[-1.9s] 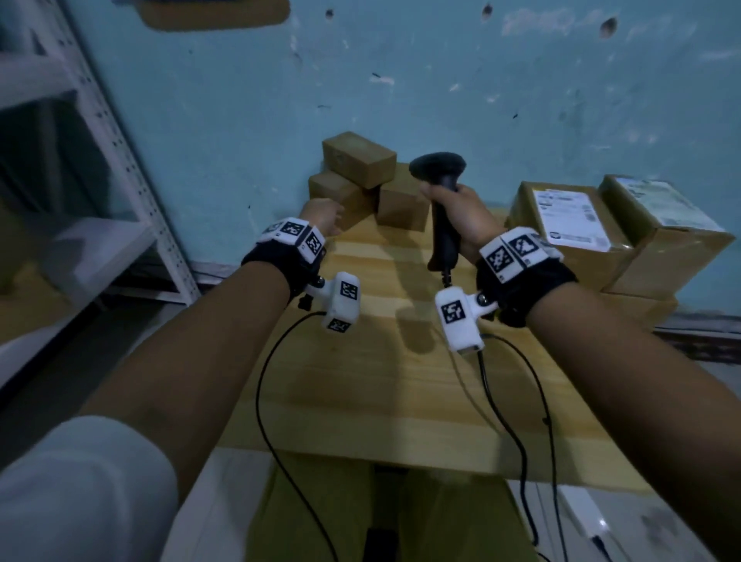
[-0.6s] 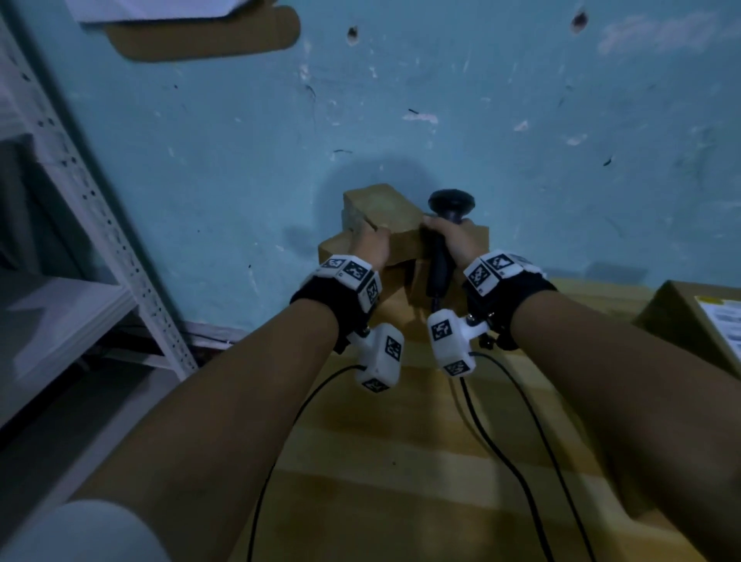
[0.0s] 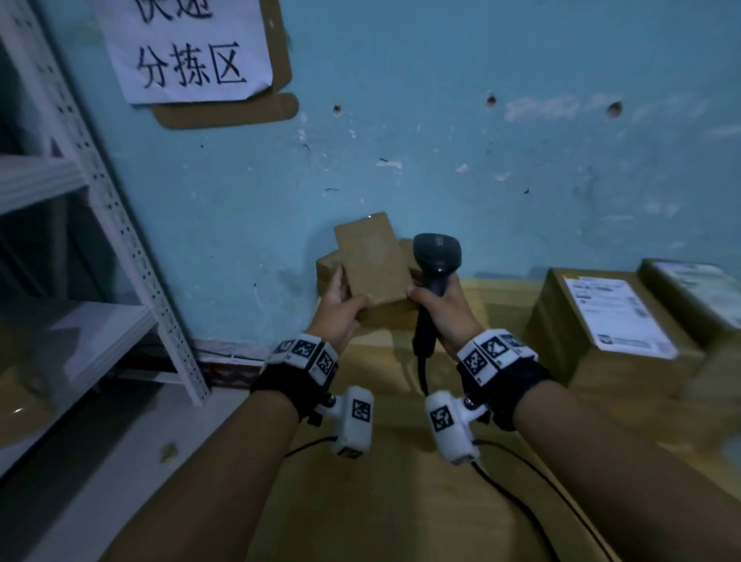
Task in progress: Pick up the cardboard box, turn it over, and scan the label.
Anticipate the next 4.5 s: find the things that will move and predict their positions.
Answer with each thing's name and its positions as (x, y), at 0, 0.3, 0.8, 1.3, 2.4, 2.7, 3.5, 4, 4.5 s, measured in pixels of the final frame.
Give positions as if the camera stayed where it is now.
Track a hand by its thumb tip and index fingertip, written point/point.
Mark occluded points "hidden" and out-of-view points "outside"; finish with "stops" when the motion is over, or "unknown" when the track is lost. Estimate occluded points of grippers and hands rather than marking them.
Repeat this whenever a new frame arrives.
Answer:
black handheld barcode scanner: (432, 284) (460, 310) (474, 332) (489, 337) (474, 374) (474, 373) (476, 377) (474, 370) (467, 376)
small flat cardboard box: (373, 260) (394, 282) (400, 308) (412, 312) (409, 348) (419, 364) (409, 357) stops
left hand: (369, 302)/(355, 266) (384, 325)/(362, 286) (391, 331)/(393, 337) (401, 336)/(396, 348) (425, 365)/(361, 332) (427, 383)/(367, 351) (430, 360)/(381, 347) (400, 344)/(393, 350) (382, 366)/(392, 353)
right hand: (405, 295)/(418, 273) (424, 326)/(448, 299) (433, 351)/(455, 312) (447, 354)/(468, 316) (438, 376)/(452, 350) (439, 373)/(454, 353) (439, 382)/(445, 364) (440, 381)/(450, 353) (427, 388)/(444, 353)

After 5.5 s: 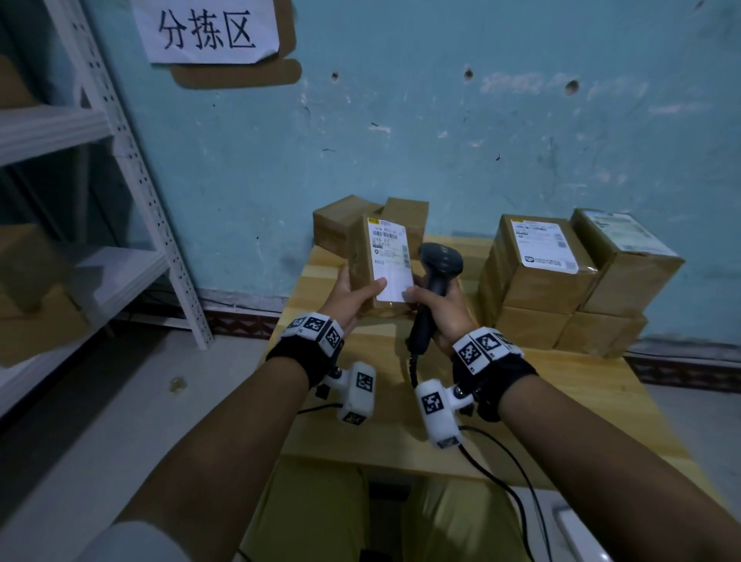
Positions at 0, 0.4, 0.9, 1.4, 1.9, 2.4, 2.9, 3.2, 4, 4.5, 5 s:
black handheld barcode scanner: (432, 290) (430, 293) (422, 298) (402, 304) (394, 307) (394, 309) (396, 311) (394, 314) (392, 315) (417, 308) (457, 310)
small flat cardboard box: (381, 263) (378, 276) (373, 289) (370, 285) (371, 284) (370, 283) (370, 284) (369, 284) (369, 284) (382, 285) (437, 295)
left hand: (382, 285)/(366, 267) (380, 308)/(365, 283) (373, 322)/(360, 296) (372, 320)/(359, 292) (372, 320)/(361, 289) (371, 319)/(360, 290) (369, 321)/(358, 291) (373, 318)/(359, 293) (368, 320)/(360, 297) (382, 307)/(375, 301) (428, 309)/(424, 326)
right hand: (401, 298)/(417, 272) (405, 298)/(420, 277) (397, 300)/(412, 281) (384, 301)/(385, 291) (372, 303)/(374, 297) (373, 305)/(376, 298) (375, 308)/(377, 300) (373, 311)/(378, 304) (370, 308)/(375, 320) (391, 298)/(404, 294) (436, 305)/(456, 300)

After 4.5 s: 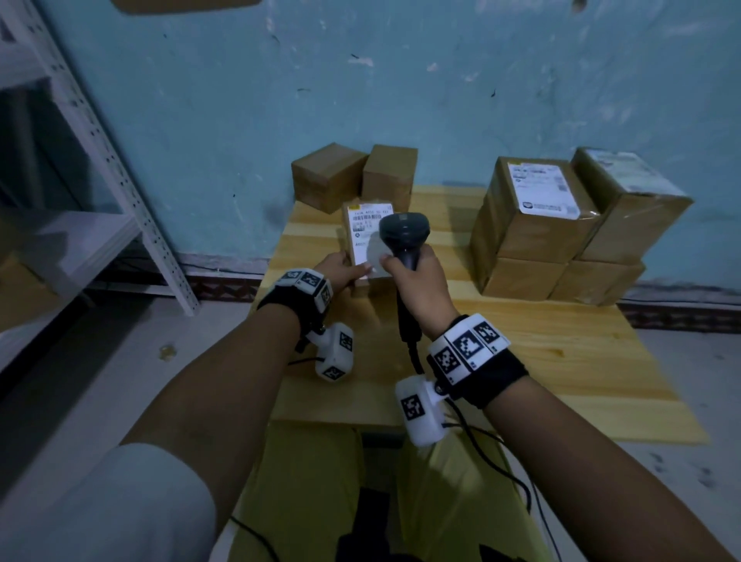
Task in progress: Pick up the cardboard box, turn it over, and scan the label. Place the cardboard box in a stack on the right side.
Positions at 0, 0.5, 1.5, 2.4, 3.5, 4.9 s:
black handheld barcode scanner: (406, 264) (449, 264) (452, 262) (451, 255) (443, 235) (443, 234)
small flat cardboard box: (368, 241) (431, 247) (444, 242) (455, 240) stops
medium taped cardboard box: (390, 176) (390, 176) (390, 176) (390, 176) (390, 176) (388, 142)
left hand: (370, 265)/(362, 258) (418, 265)/(415, 282) (425, 266)/(428, 280) (422, 277)/(421, 284) (387, 194)/(373, 193) (402, 151)/(364, 143)
right hand: (379, 254)/(393, 249) (426, 260)/(448, 254) (432, 265)/(457, 256) (430, 246)/(442, 248) (424, 224)/(434, 240) (426, 222)/(435, 235)

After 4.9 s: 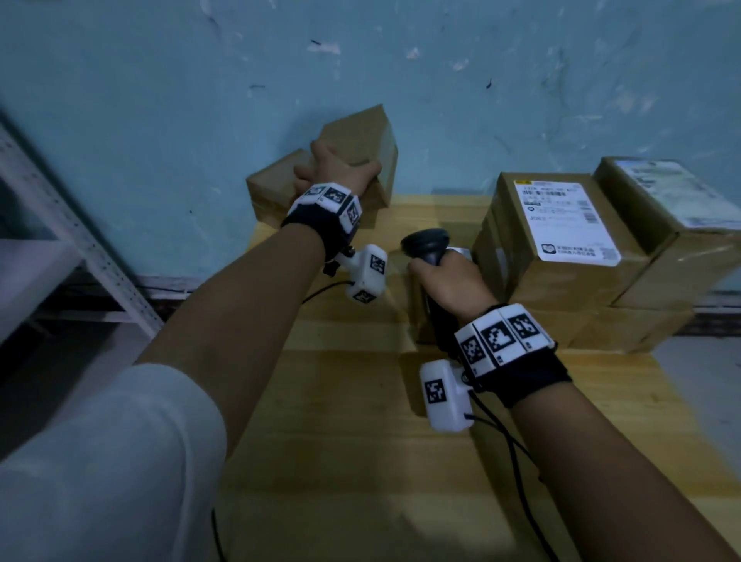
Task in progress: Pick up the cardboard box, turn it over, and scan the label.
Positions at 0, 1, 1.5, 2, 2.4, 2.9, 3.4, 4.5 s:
black handheld barcode scanner: (433, 278) (409, 272) (408, 294) (400, 296) (405, 296) (418, 296) (400, 286) (401, 295)
medium taped cardboard box: (360, 154) (311, 270) (308, 288) (296, 288) (313, 295) (336, 299) (285, 281) (295, 294)
left hand: (378, 166)/(331, 155) (327, 339)/(245, 271) (329, 354)/(241, 283) (329, 368)/(224, 285) (336, 343)/(258, 293) (328, 314)/(285, 294) (346, 325)/(220, 262) (306, 312)/(270, 268)
right hand: (410, 262)/(422, 281) (373, 265)/(387, 259) (366, 288)/(391, 278) (361, 285)/(371, 281) (380, 274)/(382, 264) (397, 266)/(390, 267) (367, 275)/(364, 265) (374, 281)/(362, 277)

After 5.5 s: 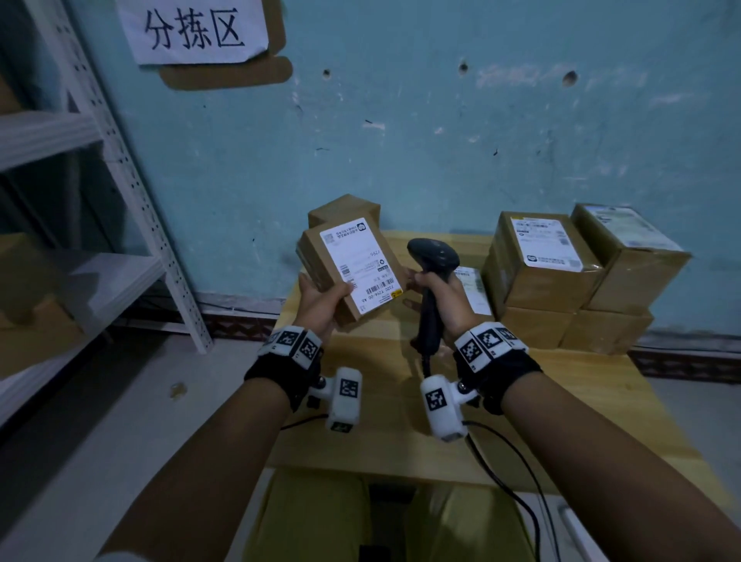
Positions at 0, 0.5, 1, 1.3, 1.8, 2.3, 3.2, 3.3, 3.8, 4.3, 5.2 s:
black handheld barcode scanner: (431, 287) (430, 289) (439, 294) (443, 295) (442, 283) (436, 276) (435, 281) (434, 279) (433, 278) (431, 283) (415, 290)
medium taped cardboard box: (352, 265) (357, 264) (371, 265) (379, 275) (378, 287) (374, 283) (377, 276) (379, 278) (374, 279) (372, 284) (369, 280)
left hand: (352, 291)/(330, 275) (361, 296)/(290, 257) (368, 291)/(315, 245) (353, 268)/(323, 266) (368, 310)/(314, 249) (367, 308)/(320, 265) (358, 286)/(331, 290) (361, 290)/(334, 293) (363, 297)/(334, 283) (367, 312)/(339, 286) (369, 315)/(336, 287)
right hand: (413, 280)/(412, 263) (409, 277)/(414, 261) (421, 278)/(426, 268) (428, 280)/(433, 272) (427, 271)/(433, 262) (418, 265)/(422, 256) (421, 267)/(429, 254) (421, 264)/(429, 252) (414, 265)/(423, 250) (413, 271)/(418, 258) (401, 279)/(397, 272)

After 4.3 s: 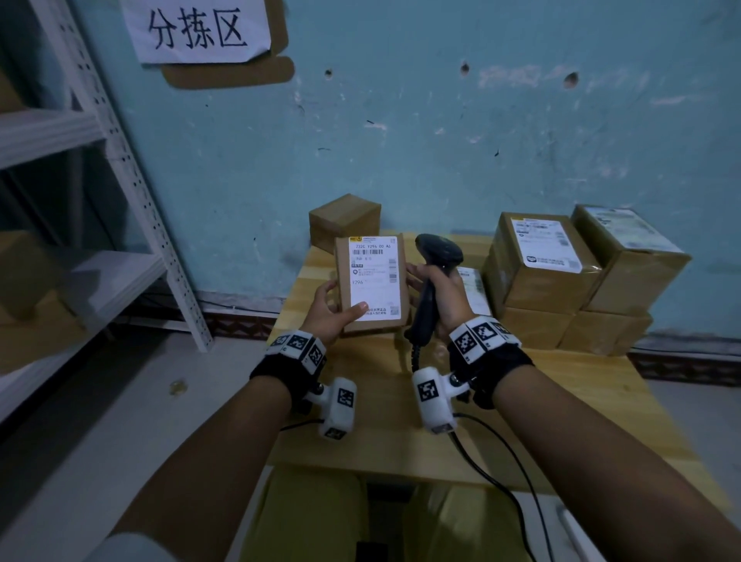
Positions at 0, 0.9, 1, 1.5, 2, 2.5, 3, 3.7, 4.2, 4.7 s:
black handheld barcode scanner: (431, 283) (415, 290) (413, 291) (398, 302) (403, 299) (406, 302) (406, 301) (458, 266) (485, 291) (473, 294)
medium taped cardboard box: (372, 283) (370, 278) (370, 279) (369, 276) (370, 273) (369, 271) (370, 271) (424, 232) (460, 259) (465, 259)
left hand: (366, 311)/(339, 285) (369, 314)/(336, 286) (371, 315)/(338, 286) (380, 314)/(340, 282) (369, 308)/(336, 279) (369, 306)/(336, 276) (369, 309)/(337, 277) (413, 223)/(418, 243) (442, 249)/(456, 260) (456, 251)/(454, 268)
right hand: (413, 270)/(417, 257) (401, 279)/(397, 271) (393, 280)/(392, 274) (374, 285)/(378, 298) (376, 288)/(379, 297) (379, 292)/(383, 298) (382, 290)/(381, 292) (428, 253)/(435, 240) (453, 284)/(473, 259) (447, 292)/(466, 264)

